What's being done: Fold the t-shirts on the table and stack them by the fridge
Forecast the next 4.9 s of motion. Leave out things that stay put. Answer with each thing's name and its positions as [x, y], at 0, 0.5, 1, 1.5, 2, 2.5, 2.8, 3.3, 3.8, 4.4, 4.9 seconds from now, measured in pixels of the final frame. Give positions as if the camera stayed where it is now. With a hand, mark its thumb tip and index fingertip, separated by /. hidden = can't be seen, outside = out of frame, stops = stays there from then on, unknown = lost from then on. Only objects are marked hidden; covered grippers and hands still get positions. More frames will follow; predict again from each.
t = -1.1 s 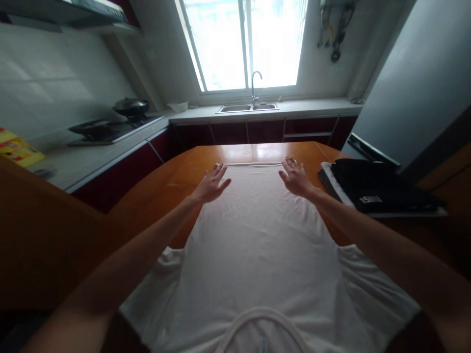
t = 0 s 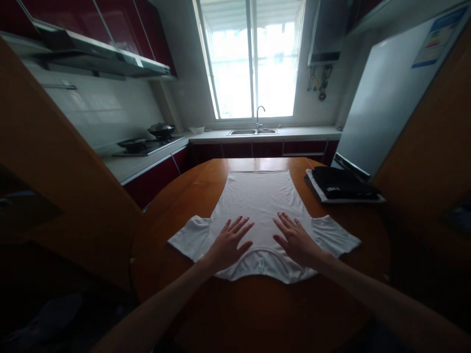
left hand: [252, 244]/[255, 225] [242, 240]/[244, 224] [236, 237]/[237, 223] [233, 234]/[235, 223] [189, 223]/[186, 217] [185, 234]/[180, 238] [187, 233]/[183, 234] [227, 218]/[226, 209] [222, 218]/[224, 216] stops
right hand: [275, 236]/[273, 219] [262, 226]/[263, 214] [262, 231]/[262, 219] [262, 228]/[261, 217] [263, 224]/[261, 214] [263, 221]/[260, 214] [262, 220]/[258, 215] [262, 221]/[258, 220] [259, 230]/[255, 231] [241, 261]/[233, 252] [245, 259]/[236, 252]

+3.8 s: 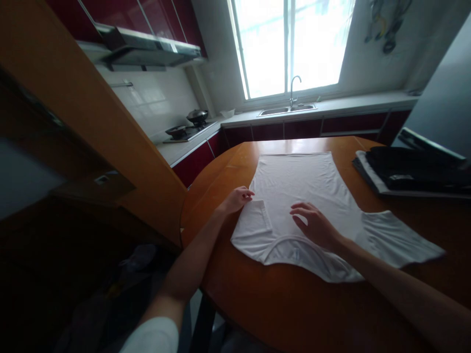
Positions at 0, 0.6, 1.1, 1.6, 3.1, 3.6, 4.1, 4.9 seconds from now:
left hand: [253, 200]/[255, 199] [256, 204]/[253, 203] [255, 202]/[254, 202] [260, 199]/[261, 200] [272, 208]/[265, 194] stops
right hand: [292, 218]/[288, 218] [273, 246]/[264, 235] [277, 245]/[268, 236] [277, 246]/[267, 235] [282, 230]/[278, 225] [360, 192]/[357, 191] [420, 237]/[428, 244] [351, 191]/[349, 190]

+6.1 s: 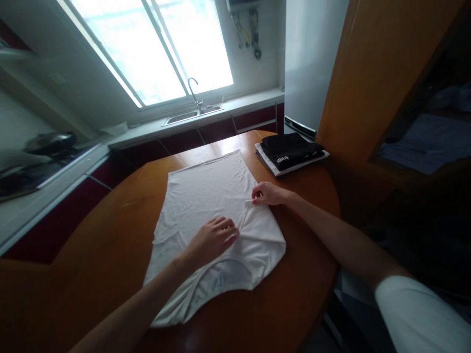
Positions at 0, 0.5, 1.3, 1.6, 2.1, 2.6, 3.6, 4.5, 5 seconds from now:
left hand: [235, 234]/[238, 234] [270, 220]/[271, 202] [296, 243]/[283, 212] [301, 287]/[292, 245] [308, 290]/[301, 253] [310, 296]/[304, 268] [299, 282]/[296, 254] stops
right hand: [253, 201]/[253, 200] [257, 188]/[255, 193] [259, 178]/[257, 185] [258, 179]/[258, 185] [258, 180]/[257, 185] [251, 191]/[250, 191] [254, 188]/[242, 179] [252, 186]/[249, 180] [261, 180]/[254, 180]

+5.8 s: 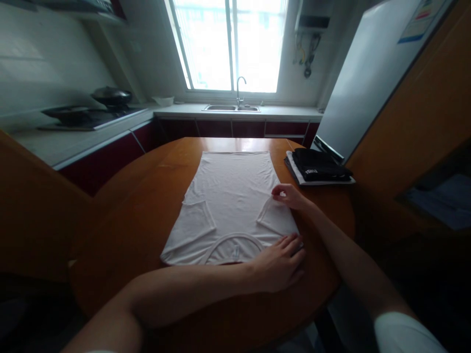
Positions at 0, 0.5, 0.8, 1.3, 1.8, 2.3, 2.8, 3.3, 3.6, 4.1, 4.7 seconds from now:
left hand: [306, 273]/[307, 252] [306, 273]/[307, 252] [306, 273]/[308, 252] [306, 273]/[308, 251] [306, 274]/[309, 252] [305, 273]/[308, 253] [308, 276]/[311, 256] [262, 222]/[269, 216] [194, 262]/[202, 257] [168, 264]/[197, 261] [164, 268]/[181, 267]
right hand: [273, 197]/[273, 196] [276, 191]/[275, 190] [280, 190]/[281, 191] [285, 200]/[286, 201] [289, 197]/[288, 200] [265, 196]/[263, 185] [272, 190]/[272, 181] [282, 182]/[277, 179] [283, 237]/[279, 237] [295, 249]/[287, 252] [300, 251]/[293, 251]

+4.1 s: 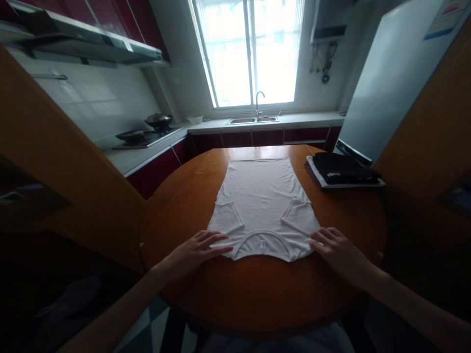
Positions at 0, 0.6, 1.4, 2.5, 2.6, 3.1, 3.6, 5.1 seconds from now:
left hand: [209, 248]/[231, 247] [206, 250]/[219, 251] [217, 206]/[217, 205] [224, 194]/[223, 193] [223, 192]/[222, 192] [222, 191]/[221, 190] [240, 204]/[241, 195] [243, 205]/[242, 193]
right hand: [319, 246]/[311, 247] [324, 246]/[316, 247] [307, 195]/[306, 196] [296, 189]/[296, 189] [296, 187]/[296, 188] [296, 186]/[295, 187] [281, 194]/[279, 188] [278, 197]/[279, 186]

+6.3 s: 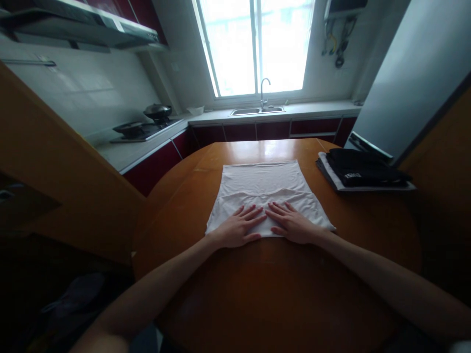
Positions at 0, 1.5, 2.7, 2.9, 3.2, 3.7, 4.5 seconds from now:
left hand: [261, 237]/[268, 216] [222, 198]/[219, 200] [223, 193]/[222, 192] [232, 196]/[235, 191] [246, 208]/[247, 196] [258, 222]/[263, 206] [259, 225]/[264, 208]
right hand: [271, 230]/[264, 211] [299, 190]/[300, 193] [306, 186]/[305, 186] [298, 186]/[296, 183] [276, 204]/[277, 192] [266, 218]/[264, 201] [293, 212]/[293, 199]

